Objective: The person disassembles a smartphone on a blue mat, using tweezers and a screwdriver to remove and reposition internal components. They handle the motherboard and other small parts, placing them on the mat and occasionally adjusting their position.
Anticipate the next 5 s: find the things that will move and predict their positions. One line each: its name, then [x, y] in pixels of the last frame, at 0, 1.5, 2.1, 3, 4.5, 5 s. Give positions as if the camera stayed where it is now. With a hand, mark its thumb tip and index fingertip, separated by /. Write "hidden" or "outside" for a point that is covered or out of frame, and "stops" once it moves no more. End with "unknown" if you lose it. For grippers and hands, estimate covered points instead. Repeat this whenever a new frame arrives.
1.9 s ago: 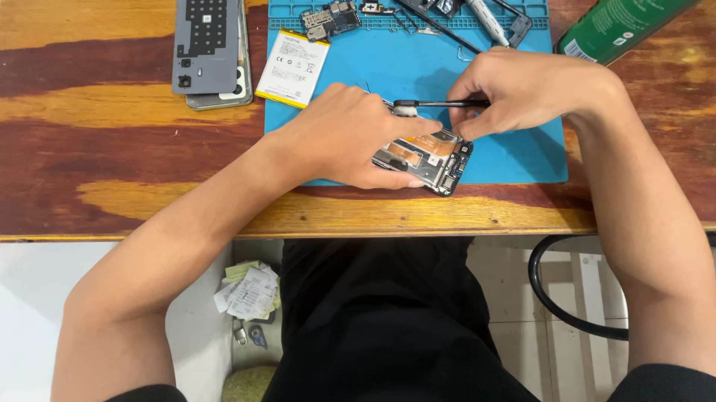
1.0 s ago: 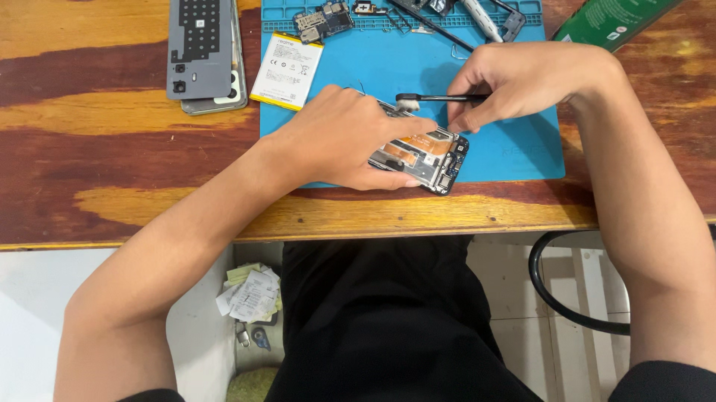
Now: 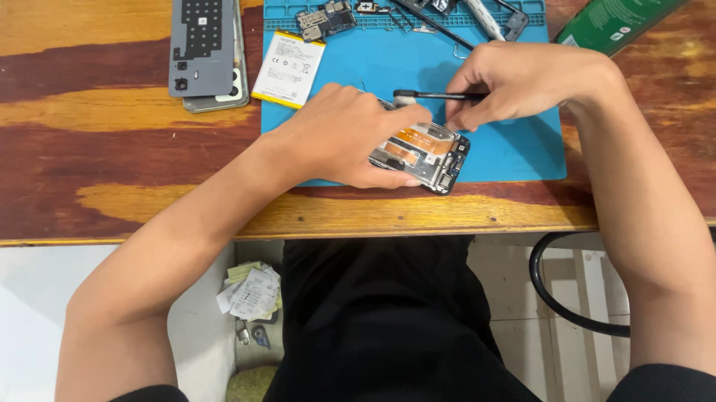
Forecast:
opened smartphone chassis with orange flex cables: [399, 145] [403, 147] [400, 148] [401, 150] [403, 151] [389, 105]
black toothbrush with white bristles: [463, 97] [446, 94] [451, 89] [451, 99] [480, 104] [490, 67]
left hand: [410, 186]/[424, 121] [387, 190]/[399, 158] [390, 188]/[387, 159] [392, 186]/[392, 160] [380, 179]/[376, 169] [389, 138]/[382, 125]
right hand: [456, 130]/[458, 122] [429, 131]/[442, 123] [434, 161]/[454, 115] [429, 186]/[443, 100] [458, 122]/[487, 109] [482, 73]/[492, 71]

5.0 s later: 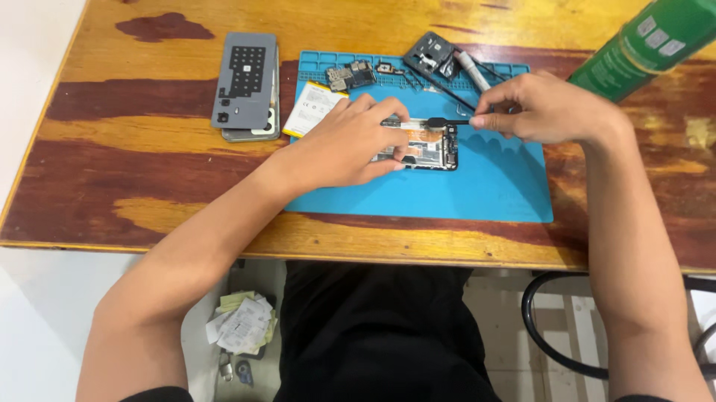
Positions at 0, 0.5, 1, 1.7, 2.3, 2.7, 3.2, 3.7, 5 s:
opened smartphone chassis with orange flex cables: [397, 144] [394, 143] [397, 146] [407, 152] [407, 151] [407, 148] [397, 129] [425, 138] [425, 150]
black toothbrush with white bristles: [481, 122] [479, 147] [480, 150] [470, 130] [464, 115] [464, 114] [469, 95] [503, 104] [495, 126]
left hand: [395, 171]/[390, 160] [393, 168]/[390, 160] [395, 171]/[392, 161] [435, 204]/[454, 160] [433, 205]/[452, 161] [431, 179]/[427, 114] [435, 142]/[397, 83] [415, 110]/[415, 80] [416, 120]/[422, 108]
right hand: [475, 126]/[482, 126] [474, 153]/[496, 160] [470, 156]/[488, 165] [449, 156]/[467, 148] [459, 139]/[451, 132] [450, 138]/[460, 133] [431, 119]/[430, 110] [453, 113]/[453, 93] [454, 128]/[462, 117]

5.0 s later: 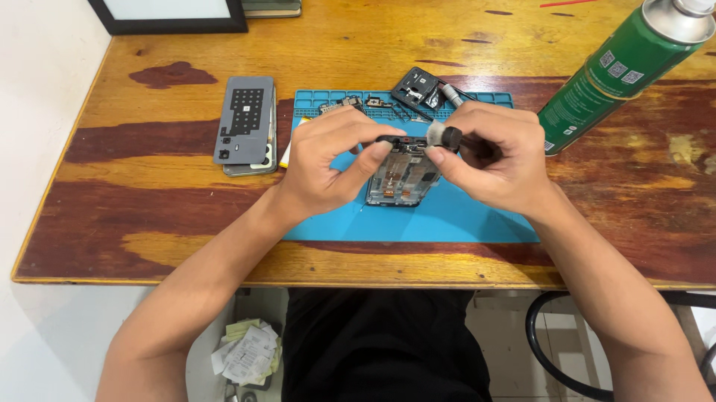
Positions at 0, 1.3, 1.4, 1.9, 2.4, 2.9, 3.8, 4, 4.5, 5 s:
opened smartphone chassis with orange flex cables: [405, 172] [404, 175] [404, 175] [403, 172] [411, 192] [409, 200] [407, 169] stops
black toothbrush with white bristles: [472, 146] [465, 154] [464, 156] [461, 149] [465, 190] [477, 216] [475, 161] [473, 162] [473, 163] [474, 156]
left hand: [391, 145]/[398, 134] [407, 159]/[393, 148] [404, 160]/[391, 151] [402, 154]/[390, 145] [409, 196]/[400, 178] [411, 206]/[392, 190] [401, 147]/[398, 138] [410, 167]/[404, 139] [405, 155]/[401, 137] [405, 152]/[398, 143]
right hand: [433, 150]/[440, 139] [433, 154]/[440, 144] [434, 155]/[441, 144] [431, 156]/[440, 143] [423, 189]/[440, 165] [417, 194]/[426, 188] [427, 142]/[431, 136] [427, 141]/[431, 138] [428, 142]/[434, 141] [430, 136]/[433, 136]

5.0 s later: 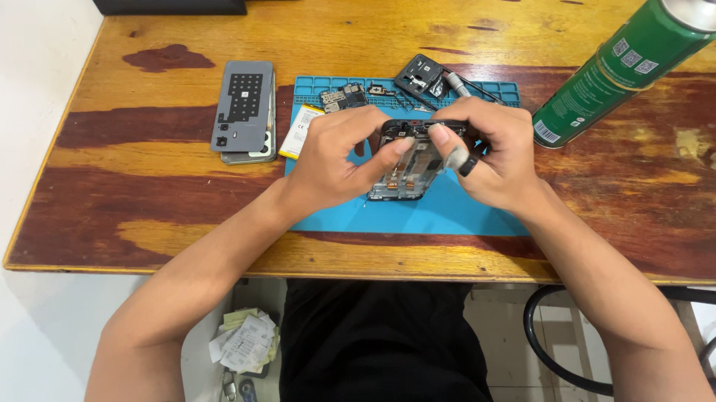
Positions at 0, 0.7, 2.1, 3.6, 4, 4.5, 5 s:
black toothbrush with white bristles: [480, 151] [490, 148] [476, 177] [470, 171] [468, 176] [466, 180] [466, 181]
left hand: [409, 145]/[402, 136] [397, 136]/[388, 137] [411, 156]/[396, 145] [408, 151]/[394, 134] [410, 155]/[392, 138] [408, 149]/[388, 139] [409, 151]/[390, 145]
right hand: [435, 129]/[438, 129] [444, 124]/[437, 111] [431, 150]/[430, 137] [423, 152]/[431, 138] [423, 154]/[431, 145] [419, 153]/[421, 135] [421, 152]/[426, 138]

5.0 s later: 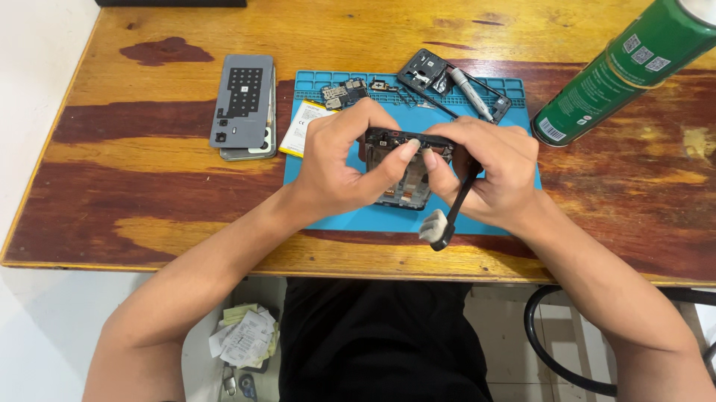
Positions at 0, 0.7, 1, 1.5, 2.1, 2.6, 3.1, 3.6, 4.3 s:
black toothbrush with white bristles: [470, 180] [474, 180] [473, 180] [475, 167] [476, 170] [470, 169] [474, 155] [475, 152] [491, 141]
left hand: [412, 148]/[393, 142] [409, 153]/[395, 144] [412, 150]/[394, 143] [412, 154]/[396, 136] [412, 146]/[397, 132] [413, 145]/[398, 139] [410, 133]/[397, 126] [412, 136]/[397, 133] [413, 128]/[407, 122]
right hand: [424, 149]/[430, 135] [425, 150]/[431, 140] [426, 150]/[429, 140] [430, 141]/[435, 132] [431, 145]/[435, 136] [425, 144]/[433, 133] [427, 134]/[433, 125] [429, 132]/[437, 128] [433, 121]/[445, 122]

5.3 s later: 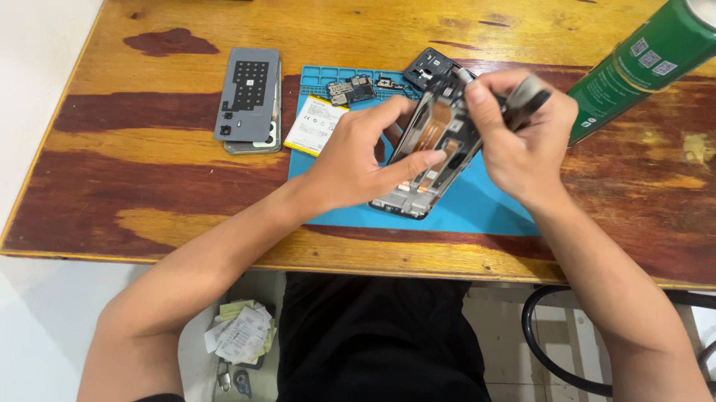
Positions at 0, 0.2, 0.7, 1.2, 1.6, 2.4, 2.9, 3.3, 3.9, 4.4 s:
opened smartphone chassis with orange flex cables: [431, 151] [427, 139] [405, 138] [394, 142] [380, 158] [379, 163] [378, 164] [379, 164] [383, 167] [383, 169]
black toothbrush with white bristles: [518, 117] [512, 102] [492, 111] [491, 120] [463, 130] [459, 134] [461, 134] [466, 129] [484, 124] [477, 124]
left hand: [437, 160]/[422, 131] [429, 133]/[420, 129] [411, 123]/[406, 100] [405, 127]/[404, 102] [399, 141]/[399, 127] [400, 150]/[396, 132] [400, 149]/[396, 132] [397, 150]/[394, 135] [418, 178]/[414, 152] [421, 205]/[420, 147]
right hand: [472, 87]/[471, 95] [474, 76]/[468, 84] [454, 97]/[452, 106] [449, 117]/[448, 117] [436, 140]/[434, 141] [433, 146]/[428, 146] [427, 146]/[436, 155] [451, 123]/[448, 136] [474, 125]/[475, 136] [462, 126]/[471, 136]

